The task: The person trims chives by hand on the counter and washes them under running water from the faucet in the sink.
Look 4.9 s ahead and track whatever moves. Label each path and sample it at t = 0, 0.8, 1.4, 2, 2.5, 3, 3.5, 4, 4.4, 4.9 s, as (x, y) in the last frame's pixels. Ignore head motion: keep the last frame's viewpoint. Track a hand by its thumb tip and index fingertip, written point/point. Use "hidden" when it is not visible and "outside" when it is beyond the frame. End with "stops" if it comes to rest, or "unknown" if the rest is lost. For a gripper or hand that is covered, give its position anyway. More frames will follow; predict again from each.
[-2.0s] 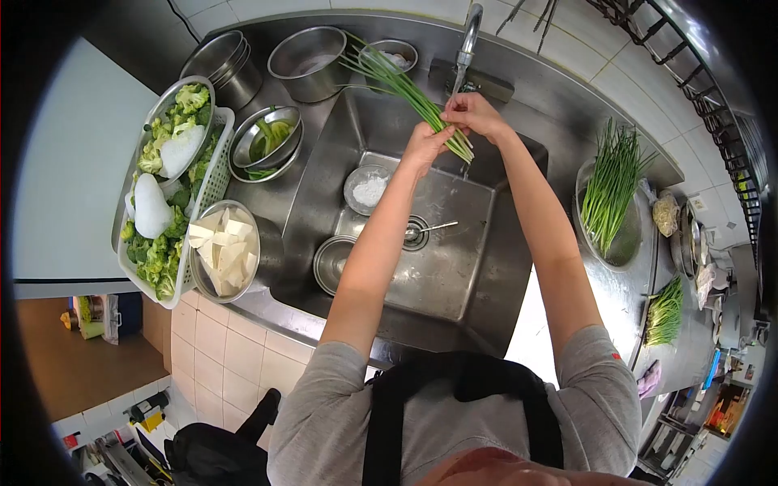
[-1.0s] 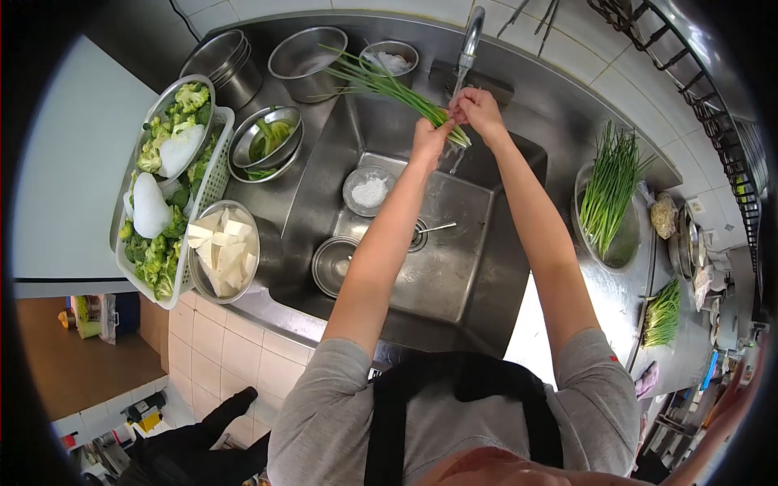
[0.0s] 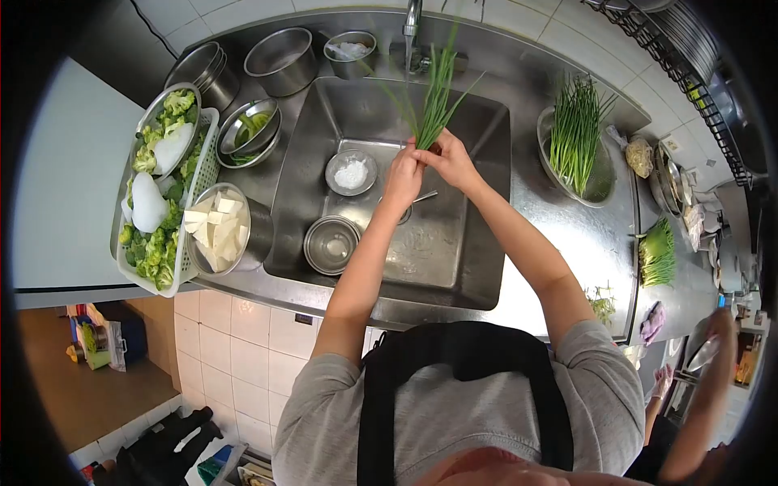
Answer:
thick bunch of trimmed chives: (434, 112) (578, 142) hidden hidden hidden hidden hidden hidden hidden hidden
single long chive: hidden hidden hidden hidden hidden hidden (638, 279) (621, 285) (613, 295) (604, 283)
left hand: (423, 156)/(422, 142) (450, 106)/(447, 98) (430, 40)/(427, 39) (417, 32)/(424, 33) (427, 38)/(430, 39) (529, 158)/(527, 151) (601, 273)/(601, 266) (595, 278)/(596, 273) (577, 288)/(577, 282) (570, 281)/(569, 276)
right hand: (415, 153)/(415, 141) (582, 168)/(605, 157) (638, 275)/(639, 275) (653, 280)/(651, 282) (648, 248)/(652, 256) (654, 265)/(653, 265) (588, 313)/(590, 312) (581, 300)/(578, 301) (587, 317)/(585, 314) (579, 301)/(580, 301)

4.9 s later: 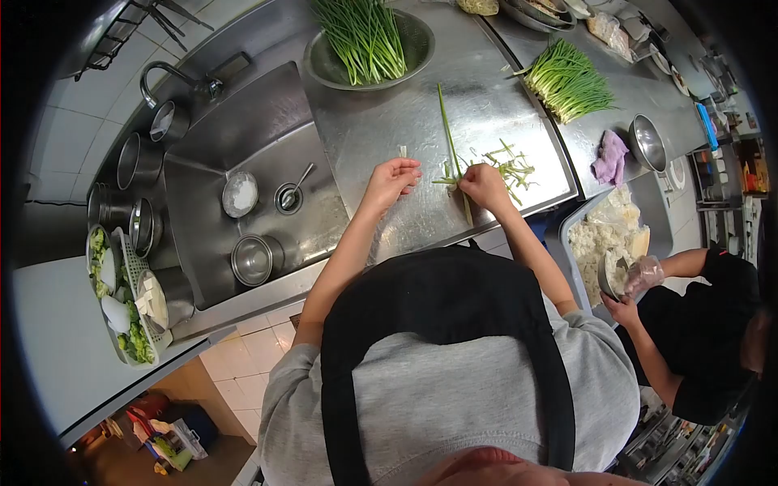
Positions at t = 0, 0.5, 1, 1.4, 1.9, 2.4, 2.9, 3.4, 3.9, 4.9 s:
single long chive: (452, 148) (435, 138) (467, 142) stops
small bunch of chives: hidden hidden hidden hidden (530, 101) (415, 135) (408, 132) (399, 134) (356, 134) (367, 138)
left hand: (417, 170)/(419, 165) (440, 148)/(444, 144) (455, 161)/(450, 144) (434, 159)/(435, 150) (440, 143)/(443, 136) (420, 142)/(420, 140) (416, 146)/(415, 134) (415, 146)/(414, 143) (365, 135)/(370, 130) (391, 136)/(392, 132)
right hand: (463, 182)/(468, 181) (465, 182)/(464, 182) (542, 134)/(540, 136) (572, 106)/(574, 112) (526, 122)/(524, 121) (436, 159)/(434, 162) (428, 160)/(422, 163) (429, 154)/(432, 157) (435, 153)/(436, 157) (414, 164)/(418, 159)

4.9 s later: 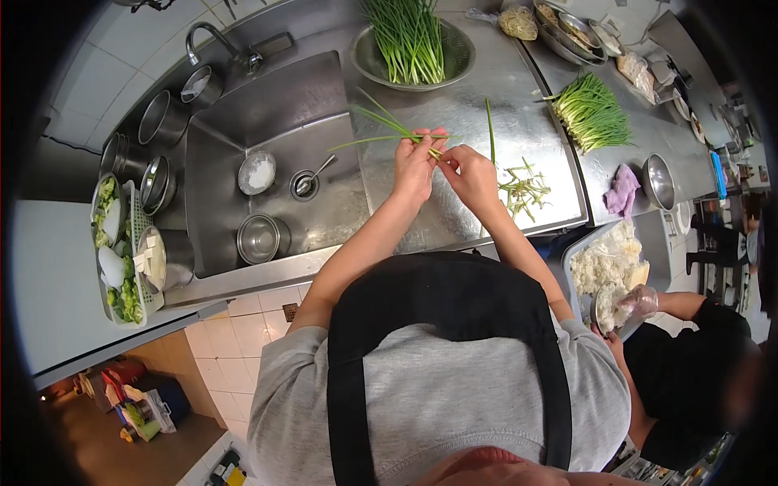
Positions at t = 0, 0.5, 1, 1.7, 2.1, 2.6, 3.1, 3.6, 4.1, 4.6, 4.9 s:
small bunch of chives: (404, 132) (397, 128) (397, 129) (375, 128) (400, 134) (439, 129) (430, 130) (407, 122) (439, 124) (453, 125) (442, 125)
chive stalk with white base: hidden hidden hidden hidden (610, 146) (474, 126) (453, 128) (423, 127) (452, 137) hidden hidden
left hand: (426, 134)/(427, 132) (418, 130)/(420, 130) (411, 135)/(413, 127) (396, 126)/(413, 129) (427, 133)/(438, 133) (475, 140)/(470, 137) (460, 139)/(456, 138) (427, 122)/(429, 122) (467, 136)/(468, 138) (469, 143)/(476, 143) (461, 138)/(466, 137)
right hand: (444, 164)/(448, 160) (459, 155)/(461, 154) (519, 183)/(520, 166) (598, 135)/(597, 138) (603, 146)/(600, 148) (477, 160)/(481, 159) (475, 156)/(474, 161) (492, 156)/(490, 159) (490, 163)/(486, 166) (478, 158)/(471, 159) (463, 162)/(463, 163)

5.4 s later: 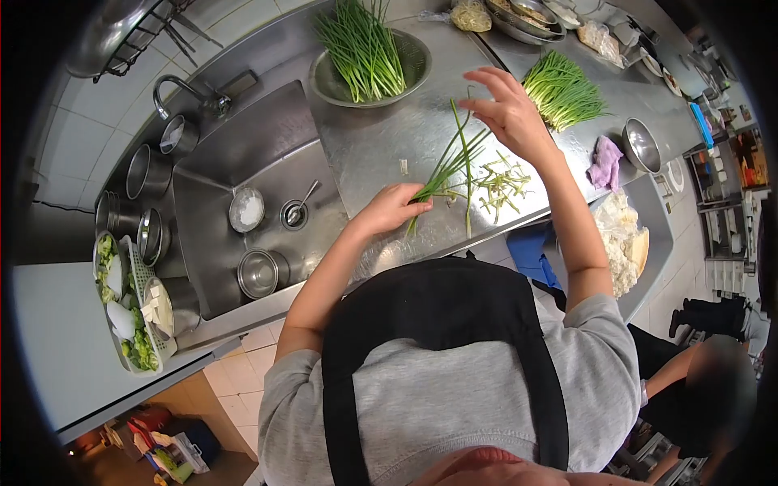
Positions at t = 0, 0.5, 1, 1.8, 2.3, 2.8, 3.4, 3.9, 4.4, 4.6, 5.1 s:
small bunch of chives: (438, 180) (429, 179) (379, 150) (412, 124) (392, 128) (386, 128) (374, 132) (373, 134) (395, 133) (394, 133) (370, 134)
chive stalk with white base: hidden hidden (567, 110) (435, 122) (409, 131) (404, 133) (404, 138) (405, 137) hidden hidden hidden
left hand: (430, 207)/(425, 203) (436, 193)/(436, 193) (384, 154)/(394, 158) (441, 131)/(437, 135) (421, 130)/(422, 131) (416, 130)/(413, 132) (406, 130)/(405, 134) (400, 128)/(398, 132) (425, 141)/(426, 140) (424, 141)/(427, 140) (398, 137)/(402, 135)
right hand: (479, 113)/(471, 102) (508, 118)/(507, 118) (562, 112)/(566, 118) (444, 149)/(444, 150) (444, 143)/(443, 147) (439, 163)/(441, 158) (464, 151)/(461, 151) (466, 156)/(466, 152) (447, 152)/(445, 150) (450, 151)/(448, 149) (493, 145)/(491, 148)

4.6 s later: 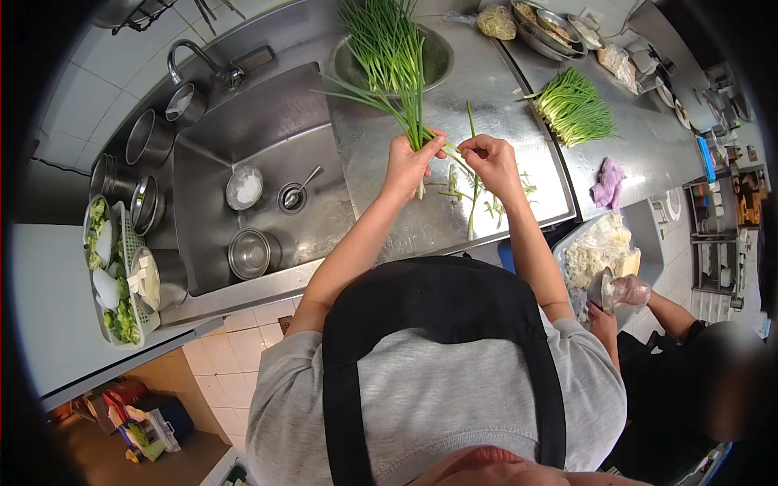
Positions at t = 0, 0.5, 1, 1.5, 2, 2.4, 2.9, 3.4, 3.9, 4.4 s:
small bunch of chives: (413, 126) (389, 124) (416, 129) (414, 128) (408, 127) (378, 122) (394, 127) stops
left hand: (443, 139)/(445, 137) (418, 131)/(421, 130) (449, 148)/(450, 143) (446, 148)/(445, 143) (441, 145)/(440, 141) (413, 130)/(410, 126) (418, 147)/(417, 140) (424, 139)/(417, 124) (433, 144)/(428, 130) (430, 145)/(425, 133)
right hand: (466, 152)/(464, 149) (507, 151)/(505, 155) (462, 162)/(462, 162) (460, 157)/(461, 161) (464, 154)/(464, 155) (515, 156)/(516, 158) (464, 167)/(455, 167) (454, 170)/(459, 170) (456, 167)/(457, 166) (467, 163)/(465, 160)

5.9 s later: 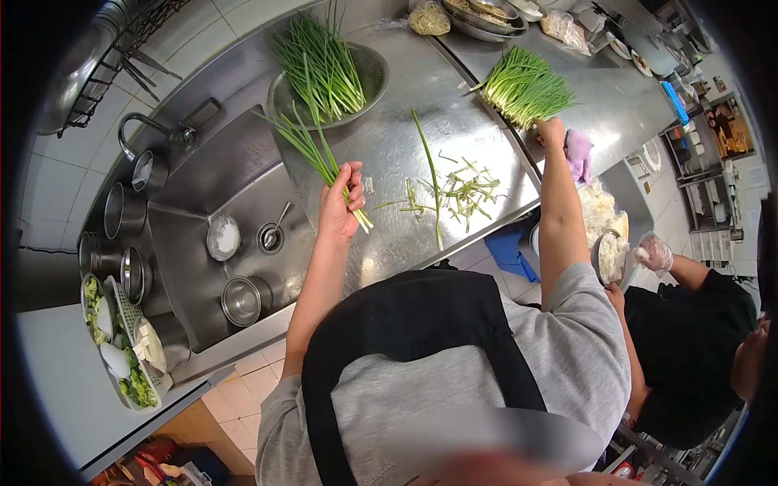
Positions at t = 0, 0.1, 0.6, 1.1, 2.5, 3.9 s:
small bunch of chives: (326, 168) (326, 167) (359, 156) (339, 155) (340, 154) (298, 163)
chive stalk with white base: hidden (545, 111) (462, 102) (365, 153) (362, 155) hidden
left hand: (345, 166)/(357, 165) (345, 166)/(357, 165) (387, 154)/(389, 151) (377, 157)/(373, 151) (371, 157)/(369, 157) (313, 156)/(323, 154)
right hand: (538, 121)/(542, 130) (540, 121)/(541, 129) (462, 136)/(459, 138) (388, 179)/(389, 178) (399, 177)/(400, 177) (446, 176)/(447, 176)

